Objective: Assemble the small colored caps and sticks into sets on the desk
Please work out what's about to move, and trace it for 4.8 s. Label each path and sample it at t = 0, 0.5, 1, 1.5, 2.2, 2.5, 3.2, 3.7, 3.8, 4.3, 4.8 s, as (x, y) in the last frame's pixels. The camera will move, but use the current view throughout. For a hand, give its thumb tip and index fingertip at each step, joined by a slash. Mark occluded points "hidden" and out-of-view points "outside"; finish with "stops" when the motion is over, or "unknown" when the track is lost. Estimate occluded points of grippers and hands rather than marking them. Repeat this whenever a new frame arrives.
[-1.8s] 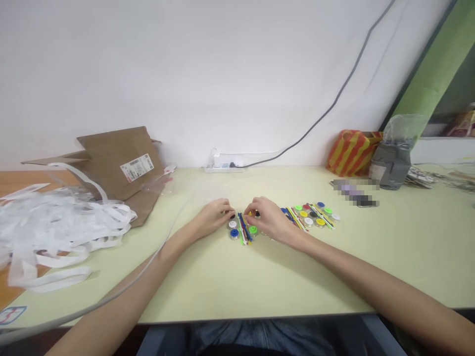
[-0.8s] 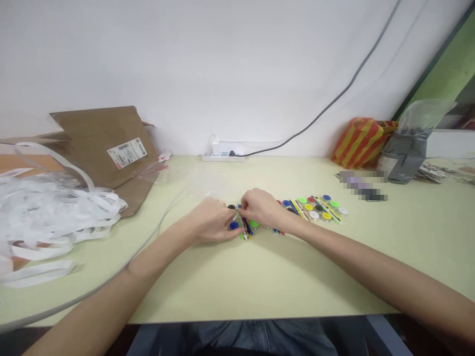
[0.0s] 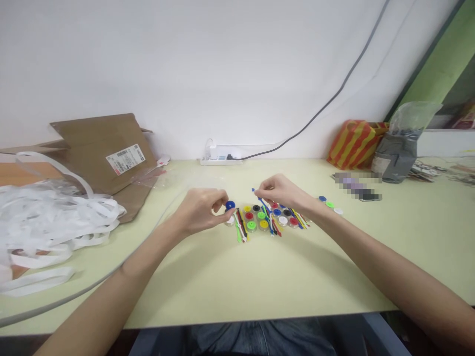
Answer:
blue cap: (230, 205) (249, 191) (258, 197) (261, 199) (258, 196) (258, 198) (275, 184) stops
blue stick: (262, 201) (277, 202) (272, 195) (264, 203) (257, 198) (256, 200) (273, 184) stops
left hand: (232, 210)/(224, 209) (254, 195)/(247, 192) (265, 202)/(262, 197) (265, 206)/(265, 198) (266, 199)/(264, 199) (264, 201)/(260, 190) (233, 198)/(246, 200) (226, 206)/(231, 207) (226, 207)/(230, 210) (234, 220)/(227, 224) (230, 225)/(224, 228)
right hand: (256, 195)/(266, 205) (265, 193)/(272, 201) (272, 191)/(269, 189) (268, 196)/(269, 194) (264, 198)/(268, 200) (264, 197)/(262, 199) (280, 184)/(280, 183) (260, 193)/(255, 193) (254, 207)/(252, 206) (248, 219)/(246, 222) (248, 222)/(245, 225)

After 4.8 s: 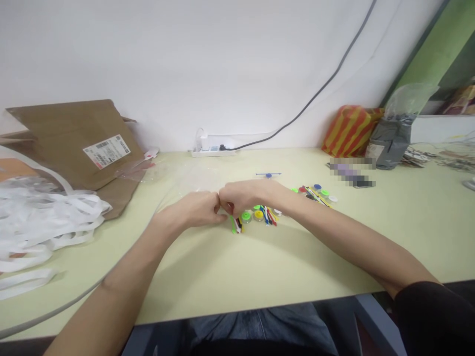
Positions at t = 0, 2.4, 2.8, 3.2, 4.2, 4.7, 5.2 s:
white cap: hidden hidden (220, 215) (215, 187) (255, 193) (258, 192) (278, 162)
white stick: (236, 222) (212, 200) (224, 190) (228, 144) (261, 194) (260, 193) (279, 160)
right hand: (241, 213)/(238, 216) (224, 202)/(224, 200) (233, 193)/(227, 196) (230, 155)/(227, 156) (262, 194)/(262, 191) (262, 189)/(265, 191) (289, 165)/(285, 165)

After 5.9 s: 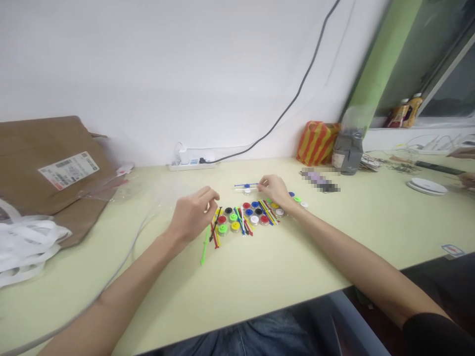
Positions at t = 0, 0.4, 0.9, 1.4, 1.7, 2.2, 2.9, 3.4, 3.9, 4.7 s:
black cap: (198, 219) (198, 219) (199, 214) (200, 194) (214, 196) (223, 201) (226, 206) (226, 201) (238, 184) (248, 192)
black stick: (215, 226) (215, 226) (213, 231) (208, 228) (228, 216) (234, 206) (230, 206) (229, 203) (237, 186) (247, 192)
left hand: (212, 202)/(217, 204) (196, 205)/(189, 211) (203, 214)/(199, 218) (206, 197)/(208, 196) (218, 200)/(220, 194) (225, 206)/(230, 202) (228, 210)/(237, 204) (228, 206)/(230, 199) (221, 203)/(224, 189) (214, 203)/(221, 197)
right hand: (259, 187)/(259, 188) (236, 202)/(233, 203) (215, 222)/(215, 226) (213, 215)/(212, 222) (228, 208)/(226, 216) (237, 204)/(232, 204) (234, 204)/(236, 206) (236, 201)/(233, 203) (245, 187)/(243, 188) (252, 190)/(252, 191)

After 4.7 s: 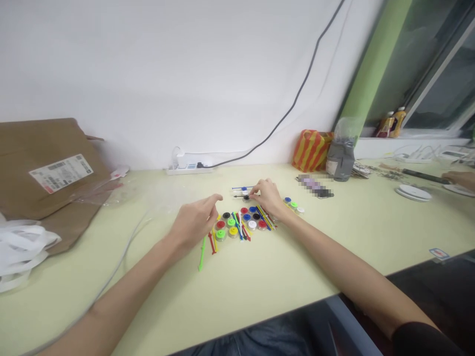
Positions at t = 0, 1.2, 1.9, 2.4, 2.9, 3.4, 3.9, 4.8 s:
yellow cap: hidden hidden (214, 197) (214, 197) (204, 189) (224, 207) stops
yellow stick: (215, 239) (215, 239) (215, 239) (217, 243) (215, 224) (229, 204) (224, 200) (226, 206)
left hand: (213, 208)/(220, 202) (214, 205)/(216, 204) (214, 202)/(213, 201) (214, 203)/(212, 202) (205, 196)/(204, 193) (222, 214)/(218, 215) (228, 213)/(220, 213) (227, 210)/(220, 215)
right hand: (250, 195)/(250, 196) (215, 206)/(216, 208) (226, 206)/(224, 202) (217, 234)/(214, 237) (220, 219)/(214, 225) (229, 202)/(230, 202) (225, 202)/(225, 204) (229, 213)/(224, 204)

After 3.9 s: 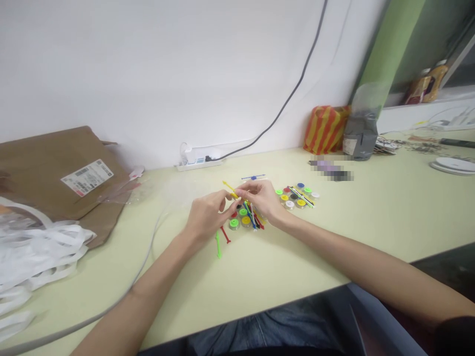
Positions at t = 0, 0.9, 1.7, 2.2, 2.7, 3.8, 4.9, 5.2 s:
yellow cap: (234, 196) (233, 195) (231, 196) (229, 197) (240, 177) (256, 188) stops
yellow stick: (232, 190) (235, 196) (233, 197) (233, 199) (242, 179) (255, 188) (258, 186) (258, 186)
red cap: (233, 214) (233, 214) (233, 214) (233, 214) (233, 214) (233, 214) (232, 205) (232, 203)
left hand: (238, 202)/(230, 204) (236, 200)/(231, 205) (234, 201)/(230, 207) (234, 204)/(226, 207) (230, 200)/(226, 197) (219, 198)/(225, 196) (218, 199)/(224, 199) (220, 194)/(225, 189)
right hand: (234, 192)/(234, 194) (238, 202)/(232, 194) (243, 200)/(235, 199) (234, 195)/(235, 198) (244, 180)/(244, 182) (257, 188)/(254, 191) (230, 214)/(231, 215) (228, 207)/(229, 209)

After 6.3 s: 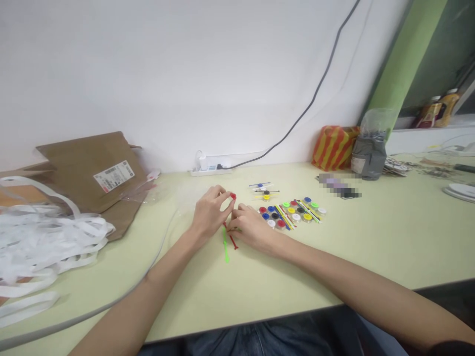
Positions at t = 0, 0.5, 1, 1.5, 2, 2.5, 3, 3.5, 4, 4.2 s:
red cap: (233, 196) (230, 195) (242, 203) (243, 202) (239, 198) (242, 201) (239, 197) (240, 200) (269, 187) (266, 195)
red stick: (232, 237) (240, 210) (253, 192) (241, 197) (236, 193) (239, 197) (235, 193) (240, 201) (266, 188) (264, 194)
left hand: (232, 200)/(234, 198) (231, 199)/(231, 199) (242, 208)/(242, 207) (242, 207)/(241, 204) (243, 203)/(236, 212) (244, 206)/(241, 210) (242, 203)/(238, 204) (243, 207)/(238, 205) (234, 199)/(237, 190) (235, 200)/(238, 192)
right hand: (230, 232)/(229, 235) (238, 205)/(238, 210) (253, 189)/(253, 194) (245, 197)/(246, 199) (247, 201)/(241, 198) (247, 206)/(245, 204) (252, 200)/(240, 195) (244, 200)/(241, 201) (267, 187)/(267, 188) (266, 195)/(265, 196)

